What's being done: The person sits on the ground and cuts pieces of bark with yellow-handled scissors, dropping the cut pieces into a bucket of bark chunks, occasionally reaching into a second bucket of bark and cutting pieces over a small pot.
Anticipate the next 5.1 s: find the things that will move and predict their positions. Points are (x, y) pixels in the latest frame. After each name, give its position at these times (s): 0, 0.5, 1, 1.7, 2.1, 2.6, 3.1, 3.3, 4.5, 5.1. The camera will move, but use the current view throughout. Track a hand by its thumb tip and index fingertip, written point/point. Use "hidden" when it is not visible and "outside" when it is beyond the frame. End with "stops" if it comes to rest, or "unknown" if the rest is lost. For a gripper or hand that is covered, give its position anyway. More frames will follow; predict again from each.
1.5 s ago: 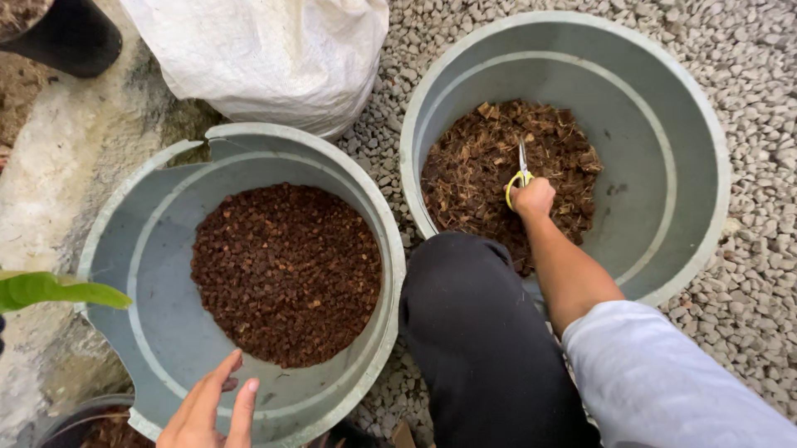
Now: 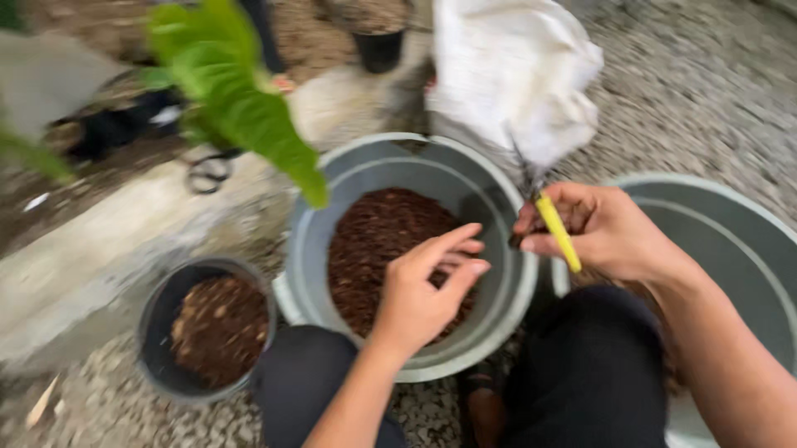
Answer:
yellow-handled scissors: (539, 197) (441, 235) (444, 248) (521, 197) (629, 352) (590, 359) (599, 360) (642, 347) (427, 249) (292, 307)
small brown bark piece: (518, 238) (391, 226) (408, 227) hidden hidden hidden hidden hidden hidden hidden
flat dark bark piece: hidden hidden hidden hidden hidden hidden hidden hidden (360, 244) (199, 338)
left hand: (476, 265)/(471, 230) (389, 237)/(383, 217) (406, 234)/(405, 219) (348, 281)/(328, 246) (331, 314)/(313, 264) (337, 323)/(325, 277) (361, 319)/(355, 276) (391, 312)/(381, 268) (383, 263)/(358, 223) (234, 336)/(190, 303)
right hand: (533, 243)/(527, 219) (443, 265)/(437, 248) (442, 283)/(451, 265) (523, 235)/(532, 222) (611, 344)/(636, 367) (571, 379)/(590, 373) (588, 384)/(594, 384) (620, 365)/(617, 367) (432, 283)/(434, 242) (298, 336)/(311, 301)

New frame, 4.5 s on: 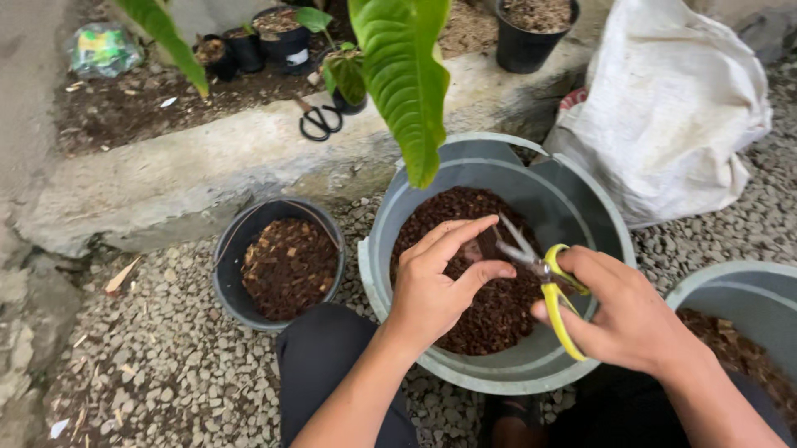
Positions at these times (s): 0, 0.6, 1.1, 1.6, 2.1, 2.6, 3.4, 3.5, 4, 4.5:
yellow-handled scissors: (543, 270) (389, 279) (310, 281) (268, 264) (298, 282) (314, 289) (310, 272) (280, 299) (286, 299) (303, 297)
flat dark bark piece: (487, 243) (306, 278) (225, 287) (176, 267) (219, 262) (225, 279) (185, 286) (191, 284) (197, 296) (192, 301)
left hand: (504, 270)/(493, 220) (336, 288)/(310, 243) (240, 305)/(226, 269) (183, 283)/(164, 248) (227, 282)/(205, 244) (237, 294)/(221, 259) (193, 301)/(178, 268) (200, 299)/(183, 268) (210, 311)/(186, 277) (203, 314)/(187, 282)
right hand: (538, 306)/(553, 265) (386, 309)/(411, 280) (317, 301)/(336, 301) (260, 292)/(288, 274) (295, 313)/(319, 278) (315, 315)/(337, 289) (304, 299)/(332, 293) (279, 333)/(308, 304) (282, 326)/(312, 299) (306, 325)/(339, 321)

